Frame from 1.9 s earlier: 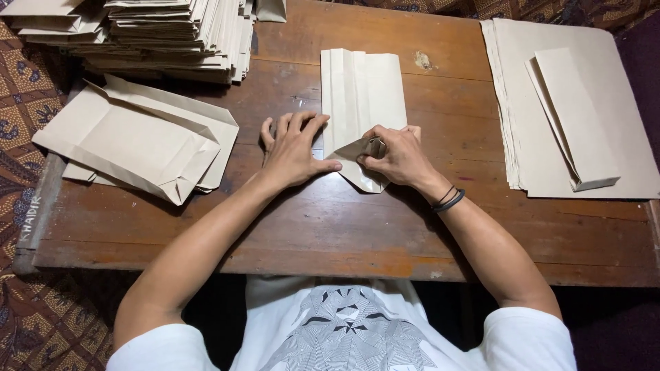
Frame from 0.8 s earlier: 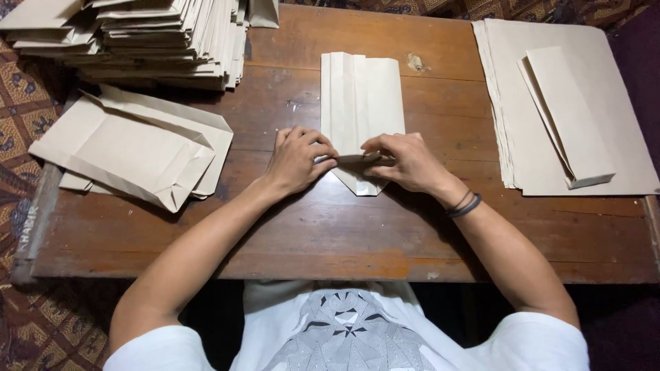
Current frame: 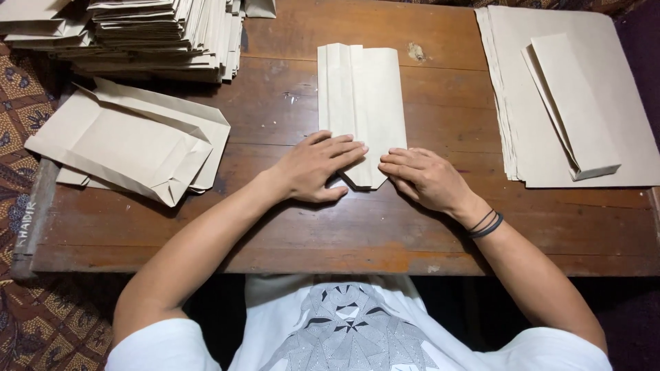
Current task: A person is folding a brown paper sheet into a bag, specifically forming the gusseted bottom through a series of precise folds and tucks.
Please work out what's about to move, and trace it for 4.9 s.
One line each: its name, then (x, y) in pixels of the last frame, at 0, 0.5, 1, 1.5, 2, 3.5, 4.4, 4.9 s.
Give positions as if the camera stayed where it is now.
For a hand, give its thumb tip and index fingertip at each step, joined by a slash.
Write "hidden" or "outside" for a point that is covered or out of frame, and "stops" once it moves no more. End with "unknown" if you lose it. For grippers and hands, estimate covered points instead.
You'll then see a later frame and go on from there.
left hand: (345, 190)/(368, 151) (333, 179)/(354, 163) (367, 158)/(369, 146) (349, 180)/(369, 169) (341, 197)/(364, 182) (340, 206)/(355, 186) (364, 157)/(353, 152) (365, 150)/(360, 117)
right hand: (391, 176)/(379, 168) (391, 177)/(382, 169) (390, 178)/(383, 169) (390, 179)/(382, 169) (390, 179)/(381, 169) (371, 177)/(361, 160) (380, 170)/(378, 161) (383, 169)/(379, 162)

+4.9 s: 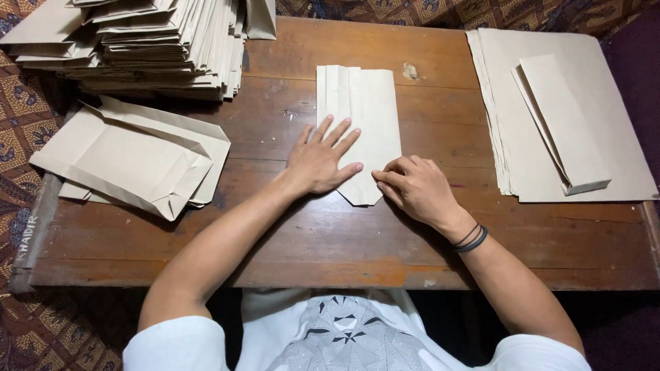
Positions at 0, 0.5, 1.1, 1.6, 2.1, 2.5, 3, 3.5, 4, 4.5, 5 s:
left hand: (362, 165)/(357, 133) (344, 193)/(352, 171) (345, 171)/(346, 168) (337, 156)/(339, 155) (335, 157)/(331, 156) (348, 154)/(346, 147) (349, 157)/(346, 151) (348, 156)/(346, 152) (353, 156)/(350, 152) stops
right hand: (380, 184)/(376, 177) (378, 208)/(368, 176) (380, 187)/(375, 166) (368, 159)/(390, 164) (356, 163)/(352, 140) (360, 161)/(364, 151) (366, 156)/(370, 149) (365, 158)/(368, 146) (365, 159)/(367, 151) (377, 156)/(379, 151) (368, 154)/(366, 144)

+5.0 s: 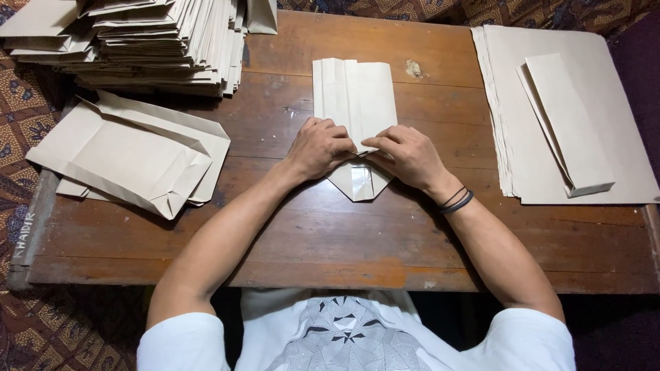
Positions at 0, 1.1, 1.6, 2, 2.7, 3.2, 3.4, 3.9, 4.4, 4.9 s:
left hand: (356, 155)/(351, 151) (358, 157)/(349, 158) (357, 158)/(348, 160) (352, 161)/(347, 163) (343, 171)/(344, 166) (344, 170)/(347, 168) (344, 173)/(346, 169) (344, 174)/(344, 169) (365, 154)/(359, 153) (363, 154)/(357, 156)
right hand: (370, 153)/(368, 143) (369, 157)/(371, 159) (367, 159)/(368, 161) (366, 163)/(365, 162) (365, 171)/(359, 165) (372, 172)/(367, 165) (385, 172)/(378, 165) (398, 155)/(398, 148) (385, 177)/(381, 163) (390, 164)/(391, 150)

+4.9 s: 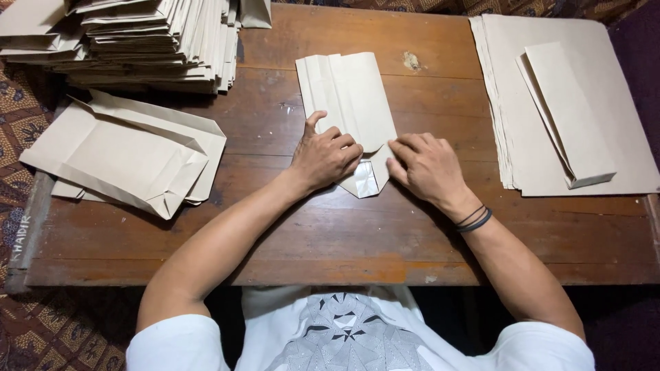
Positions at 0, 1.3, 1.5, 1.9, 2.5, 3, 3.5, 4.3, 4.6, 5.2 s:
left hand: (360, 150)/(354, 152) (342, 160)/(346, 157) (334, 160)/(335, 157) (350, 156)/(345, 140) (355, 162)/(350, 158) (352, 161)/(349, 163) (352, 197)/(353, 165) (356, 188)/(343, 169) (353, 172)/(347, 170) (352, 168)/(339, 169)
right hand: (388, 160)/(389, 146) (372, 170)/(364, 163) (373, 170)/(365, 163) (368, 167)/(366, 162) (368, 163)/(372, 159) (379, 162)/(377, 160) (397, 184)/(390, 167) (380, 176)/(382, 173) (376, 166)/(383, 166) (372, 167)/(385, 166)

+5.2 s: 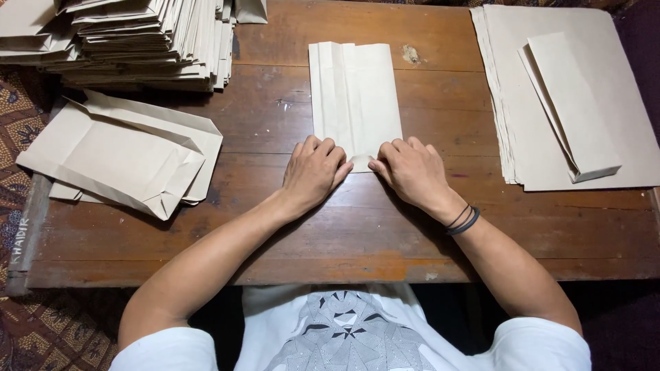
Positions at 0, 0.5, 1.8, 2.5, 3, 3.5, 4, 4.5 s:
left hand: (350, 165)/(337, 166) (351, 171)/(357, 169) (358, 194)/(365, 172) (335, 184)/(341, 172) (353, 182)/(348, 159) (353, 171)/(349, 155) (350, 167)/(348, 152) (353, 159)/(351, 154)
right hand: (371, 163)/(384, 162) (372, 164)/(380, 157) (403, 171)/(390, 171) (384, 175)/(388, 169) (377, 184)/(376, 161) (369, 168)/(371, 148) (374, 162)/(378, 143) (373, 163)/(375, 149)

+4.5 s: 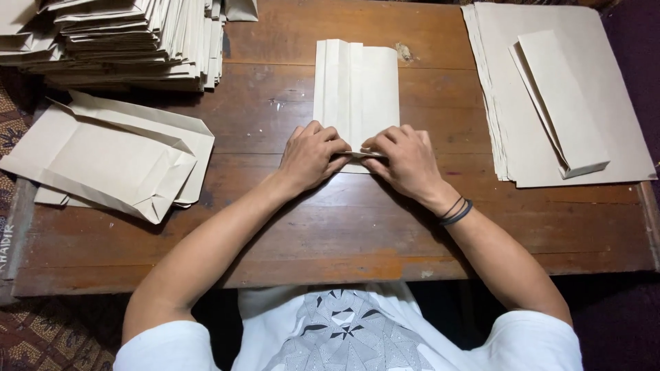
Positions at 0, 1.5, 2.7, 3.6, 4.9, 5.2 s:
partly folded brown paper bag: (356, 106) (362, 109) (383, 148) (386, 147) (386, 137) (384, 138)
left hand: (348, 158)/(346, 154) (335, 176)/(331, 170) (326, 192)/(325, 184) (323, 178)/(321, 174) (326, 182)/(319, 177) (326, 183)/(319, 177)
right hand: (368, 162)/(370, 148) (390, 187)/(382, 179) (339, 201)/(340, 185) (336, 190)/(331, 184) (340, 167)/(355, 168) (335, 179)/(345, 177)

